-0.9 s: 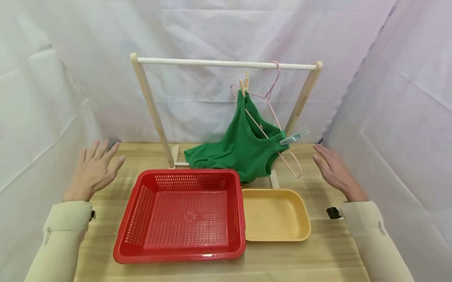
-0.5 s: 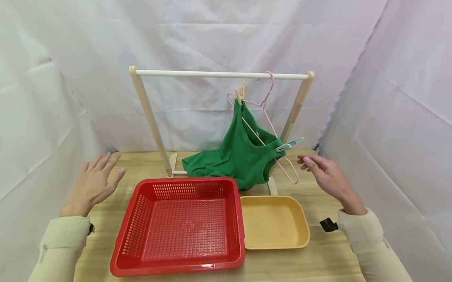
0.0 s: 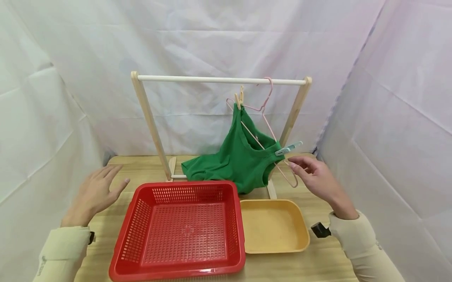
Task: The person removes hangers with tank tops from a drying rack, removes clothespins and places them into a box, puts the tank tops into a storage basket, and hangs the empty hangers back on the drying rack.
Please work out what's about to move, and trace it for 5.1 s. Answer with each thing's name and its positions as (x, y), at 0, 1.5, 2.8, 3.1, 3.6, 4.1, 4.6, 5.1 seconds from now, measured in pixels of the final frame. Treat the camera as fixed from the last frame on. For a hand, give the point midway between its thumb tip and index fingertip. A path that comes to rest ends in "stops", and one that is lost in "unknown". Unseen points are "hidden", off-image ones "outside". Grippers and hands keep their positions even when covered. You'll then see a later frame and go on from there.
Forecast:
pink wire hanger: (263, 113) (262, 111) (264, 105) (265, 104) (268, 102) (271, 100) (271, 99) (263, 105)
green tank top: (239, 159) (239, 158) (242, 158) (244, 157) (247, 156) (254, 157) (258, 158) (255, 160)
beige clothespin: (239, 99) (239, 99) (236, 97) (236, 95) (236, 93) (236, 91) (230, 92) (221, 101)
light blue clothespin: (287, 149) (287, 149) (295, 141) (298, 142) (306, 143) (314, 142) (321, 141) (319, 142)
left hand: (123, 174) (133, 182) (133, 184) (132, 183) (134, 182) (135, 179) stops
right hand: (291, 164) (282, 164) (290, 158) (293, 158) (300, 160) (309, 162) (317, 162) (318, 163)

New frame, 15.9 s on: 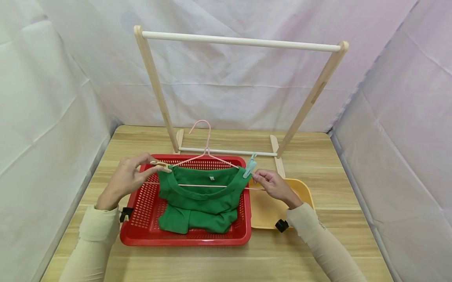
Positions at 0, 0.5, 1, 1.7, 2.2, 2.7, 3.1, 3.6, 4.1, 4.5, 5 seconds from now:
green tank top: (202, 201) (202, 200) (203, 199) (203, 199) (205, 200) (206, 203) (208, 207) (199, 190) stops
beige clothespin: (160, 164) (156, 164) (158, 165) (183, 170) (208, 174) (225, 175) (243, 185) (255, 195) (257, 200) (255, 215) (255, 215)
left hand: (157, 171) (152, 170) (152, 171) (182, 175) (206, 179) (226, 180) (243, 190) (256, 201) (259, 206) (260, 204) (252, 198)

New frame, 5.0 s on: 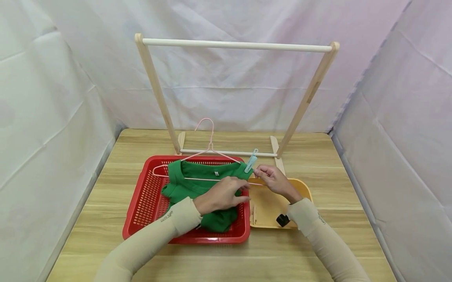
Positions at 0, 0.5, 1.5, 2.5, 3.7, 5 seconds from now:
green tank top: (198, 189) (210, 206) (204, 198) stops
left hand: (251, 196) (226, 183) (182, 162) (183, 165) (179, 164) (179, 165)
right hand: (256, 177) (256, 177) (256, 177) (257, 177) (257, 176) (259, 166)

